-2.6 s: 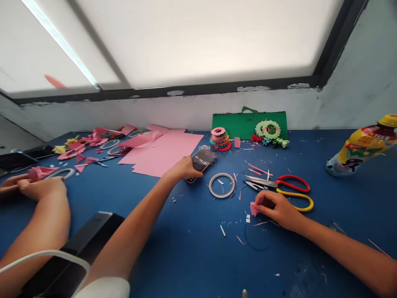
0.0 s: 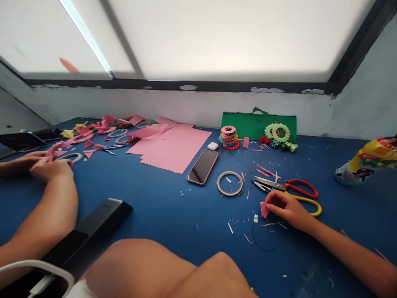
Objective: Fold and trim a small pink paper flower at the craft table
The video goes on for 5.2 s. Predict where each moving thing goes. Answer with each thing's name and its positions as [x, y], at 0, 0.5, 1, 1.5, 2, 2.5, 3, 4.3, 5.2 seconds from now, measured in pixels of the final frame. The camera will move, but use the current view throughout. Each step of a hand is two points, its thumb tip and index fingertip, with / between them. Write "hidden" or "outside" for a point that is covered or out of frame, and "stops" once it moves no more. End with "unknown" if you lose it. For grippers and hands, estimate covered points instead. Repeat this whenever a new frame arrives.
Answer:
small folded pink paper flower: [265, 209] [267, 198] [277, 183] [276, 183] [284, 175] stops
pink paper sheet: [176, 149] [176, 149] [178, 147] [183, 146] [213, 117] [287, 178] [261, 114] [244, 110] [296, 147]
red and yellow scissors: [288, 190] [288, 190] [306, 180] [310, 175] stops
right hand: [266, 205]/[267, 205] [270, 197]/[271, 196] [281, 181]/[281, 181] [280, 181]/[280, 181] [287, 174]/[287, 174] [290, 178]/[289, 169] [261, 285]/[239, 253] [254, 225]/[244, 204] [280, 175]/[273, 165]

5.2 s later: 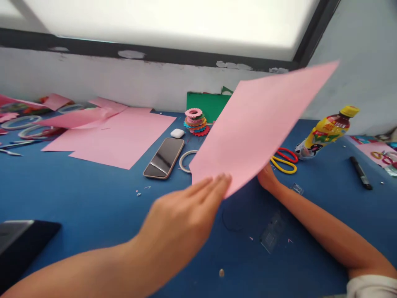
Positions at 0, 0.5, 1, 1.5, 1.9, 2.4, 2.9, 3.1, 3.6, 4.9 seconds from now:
pink paper sheet: [253, 126] [239, 208] [243, 227] [242, 226] [239, 226] [239, 226] [239, 227] [240, 227] [236, 216] [236, 215]
left hand: [207, 200]/[227, 179] [236, 256]/[246, 236] unknown
right hand: [247, 159]/[241, 149] [244, 175]/[240, 155] [226, 215]/[221, 196] [223, 203]/[218, 184] unknown

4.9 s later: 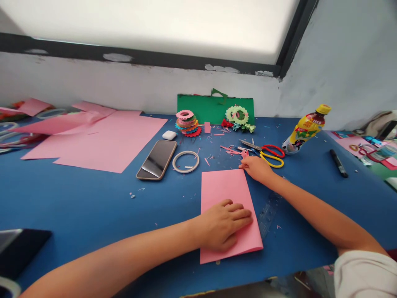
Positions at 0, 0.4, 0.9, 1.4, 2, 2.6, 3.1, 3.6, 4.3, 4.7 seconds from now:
pink paper sheet: [229, 209] [228, 208] [231, 211] [232, 222] [231, 220] [207, 210] [218, 211] [250, 230] stops
clear plastic ruler: [270, 209] [270, 209] [270, 209] [270, 209] [270, 209] [272, 210] [252, 186] [249, 187] [243, 187] [243, 187]
left hand: [238, 236]/[256, 220] [251, 245]/[266, 220] [253, 270]/[274, 249] [239, 214]/[243, 189] [221, 185]/[214, 178] [194, 169]/[191, 172] [196, 172]/[194, 175] [218, 184]/[222, 187] stops
right hand: [241, 166]/[246, 170] [242, 166]/[244, 170] [244, 166]/[244, 171] [243, 165]/[250, 172] [239, 172]/[240, 173] [277, 218]/[265, 209] [260, 193]/[253, 186] [251, 200]/[242, 182] [234, 198]/[224, 192] [236, 196]/[225, 188]

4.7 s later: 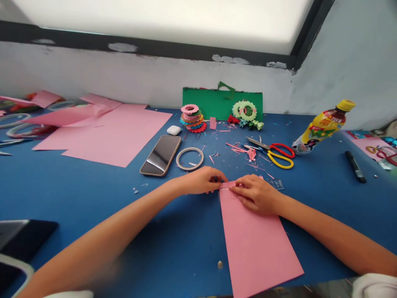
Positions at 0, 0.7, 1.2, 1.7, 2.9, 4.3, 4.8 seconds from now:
pink paper sheet: [257, 237] [256, 237] [256, 237] [258, 238] [260, 229] stops
clear plastic ruler: [249, 188] [259, 232] [250, 233] [246, 191] [244, 181] stops
left hand: [224, 186]/[229, 186] [228, 186]/[230, 183] [244, 219]/[237, 199] [241, 218]/[238, 195] [240, 214]/[239, 192] [241, 214]/[239, 192] [243, 208]/[240, 191]
right hand: [241, 197]/[230, 188] [238, 198]/[238, 195] [251, 183]/[251, 180] [249, 199]/[242, 192] [248, 189]/[241, 182] [248, 188]/[241, 183] [259, 151]/[256, 149]

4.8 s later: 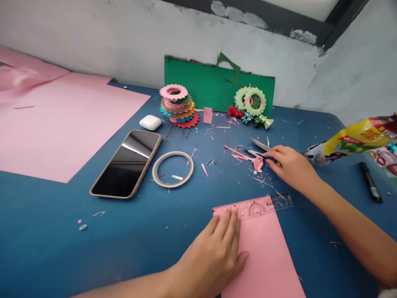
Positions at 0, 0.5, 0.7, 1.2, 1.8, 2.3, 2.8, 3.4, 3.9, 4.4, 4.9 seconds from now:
pink paper sheet: [262, 252] [262, 252] [262, 252] [262, 252] [262, 252] [262, 252] [262, 252] [262, 252] [254, 260] [252, 263] [241, 206]
clear plastic ruler: [253, 208] [253, 208] [253, 209] [249, 210] [248, 210] [249, 210] [249, 210] [259, 232] [260, 240] [272, 237] [268, 270]
blue and silver drawing compass: [261, 154] [266, 143] [286, 151] [247, 176] [246, 179] [245, 183] [243, 183] [225, 184] [232, 184] stops
left hand: [247, 250]/[242, 220] [245, 247]/[243, 221] [245, 247]/[242, 220] [244, 247]/[242, 218] [244, 247]/[243, 218] [242, 246]/[241, 219] [243, 245]/[243, 219] [241, 249]/[241, 242] [229, 221]/[225, 211] [226, 234]/[219, 230] [212, 265]/[206, 249]
right hand: [269, 161]/[263, 157] [266, 151]/[262, 151] [280, 151]/[279, 156] [247, 175]/[246, 183] [244, 177]/[244, 187] [243, 180]/[241, 190] [245, 188]/[246, 193] [236, 197]/[238, 196] [275, 257]/[264, 232] [285, 252]/[267, 235] [274, 281]/[252, 265]

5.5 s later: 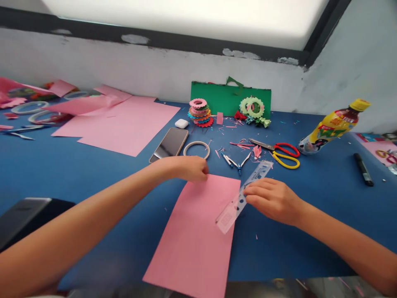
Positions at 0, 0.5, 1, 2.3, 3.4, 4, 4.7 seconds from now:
pink paper sheet: [198, 232] [209, 238] [208, 230] [204, 223] stops
clear plastic ruler: [244, 197] [235, 207] [247, 196] [249, 186] stops
left hand: [203, 178]/[200, 183] [224, 184]/[229, 182] [225, 180]/[231, 184] [231, 191]/[235, 181] [229, 189]/[234, 181] [227, 187]/[234, 181] [228, 183]/[234, 184]
right hand: [250, 202]/[246, 202] [242, 216]/[240, 217] [254, 207]/[245, 205] [256, 196]/[245, 193] [255, 195]/[244, 192] [254, 194]/[244, 191] [255, 191]/[243, 190]

